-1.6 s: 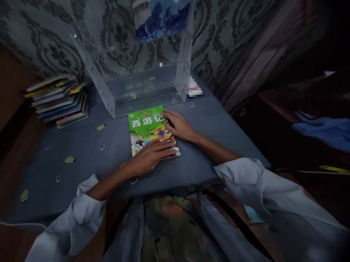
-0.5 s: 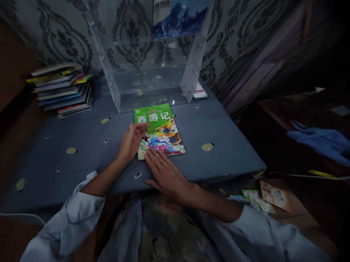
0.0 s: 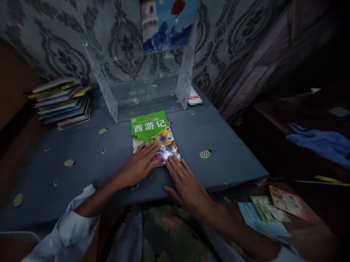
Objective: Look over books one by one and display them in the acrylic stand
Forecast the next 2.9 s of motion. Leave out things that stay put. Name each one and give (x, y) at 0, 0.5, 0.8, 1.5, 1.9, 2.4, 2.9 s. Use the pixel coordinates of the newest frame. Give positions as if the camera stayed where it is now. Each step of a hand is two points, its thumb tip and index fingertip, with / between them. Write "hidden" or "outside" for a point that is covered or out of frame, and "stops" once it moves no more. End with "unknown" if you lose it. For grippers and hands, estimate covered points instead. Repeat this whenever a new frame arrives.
left hand: (158, 159)/(162, 146) (155, 137)/(152, 124) (167, 147)/(169, 131) (167, 147)/(167, 131) (147, 136)/(140, 125) (132, 127)/(130, 123) (138, 119)/(147, 120)
right hand: (166, 183)/(163, 160) (166, 183)/(164, 161) (166, 183)/(163, 162) (168, 177)/(163, 160) (153, 136)/(154, 126) (154, 129)/(157, 118) (159, 122)/(162, 114)

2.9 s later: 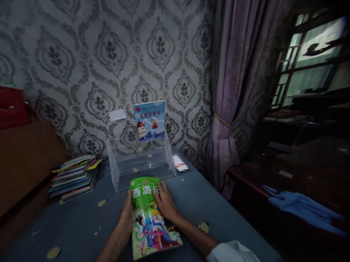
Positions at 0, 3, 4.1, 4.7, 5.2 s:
green Journey to the West book: (151, 215) (152, 133) stops
right hand: (153, 190)/(155, 183) (164, 130)/(164, 130) (165, 127)/(160, 125) unknown

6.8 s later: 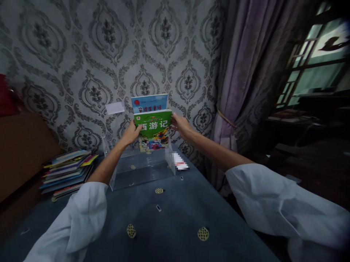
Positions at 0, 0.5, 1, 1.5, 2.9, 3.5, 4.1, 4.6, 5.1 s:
blue book with cartoon fish cover: hidden hidden (70, 156) (68, 156) (82, 237) (130, 231) (142, 229) stops
right hand: (172, 112)/(167, 119) (173, 120)/(169, 124) (170, 174)/(166, 171) (159, 193)/(155, 191) (157, 200)/(154, 199) (158, 203)/(153, 201) (129, 211)/(122, 205) (144, 203)/(139, 193) (152, 191)/(146, 186)

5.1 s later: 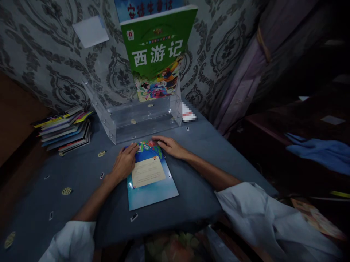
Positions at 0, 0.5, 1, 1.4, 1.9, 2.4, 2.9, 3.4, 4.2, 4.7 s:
left hand: (132, 155)/(140, 146) (148, 145)/(157, 140) (149, 145)/(158, 140) (151, 145)/(159, 141) (151, 148)/(161, 145) (153, 154)/(164, 151) (156, 160)/(166, 158) (158, 165)/(168, 163) (160, 180)/(175, 178) (160, 195)/(178, 192)

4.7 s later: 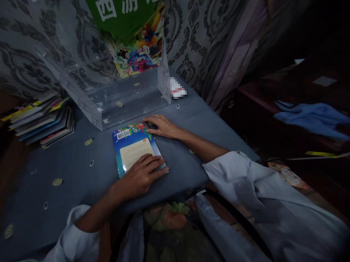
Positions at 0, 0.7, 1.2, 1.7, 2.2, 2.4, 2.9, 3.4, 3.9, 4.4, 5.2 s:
blue book with cartoon fish cover: (138, 154) (138, 154) (138, 154) (138, 154) (138, 154) (138, 154) (138, 154) (138, 154) (138, 154) (138, 154) (144, 164)
left hand: (151, 174)/(168, 169) (159, 180)/(169, 171) (160, 181)/(168, 171) (158, 187)/(165, 173) (129, 203)/(138, 187) (120, 206)/(128, 190) (120, 203)/(129, 192) (120, 201)/(129, 190) (117, 165)/(124, 157) (114, 138)/(119, 132) (117, 145)/(122, 139)
right hand: (145, 131)/(141, 120) (146, 131)/(140, 126) (156, 150)/(147, 145) (169, 178)/(155, 166) (169, 179)/(156, 166) (156, 190)/(144, 173) (141, 211)/(133, 187) (161, 200)/(150, 181) (163, 196)/(151, 182) (162, 191)/(148, 178) (142, 147)/(136, 134)

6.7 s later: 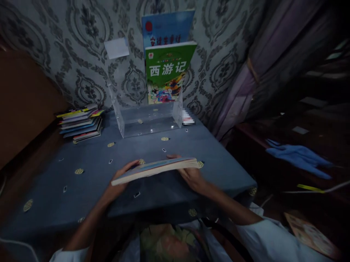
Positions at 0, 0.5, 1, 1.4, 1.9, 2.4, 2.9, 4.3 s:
blue book with cartoon fish cover: (155, 170) (156, 149) (160, 158) stops
left hand: (136, 171)/(139, 162) (142, 163)/(137, 154) (145, 167)/(142, 156) (142, 148)/(142, 142) (141, 148)/(142, 141) (143, 148)/(143, 142) (143, 148)/(142, 141) (180, 179)/(180, 153)
right hand: (174, 164)/(166, 161) (171, 154)/(175, 160) (171, 156)/(178, 162) (172, 157)/(177, 162) (143, 148)/(139, 142) (154, 144)/(150, 138) (165, 133)/(159, 131) (168, 127)/(162, 128)

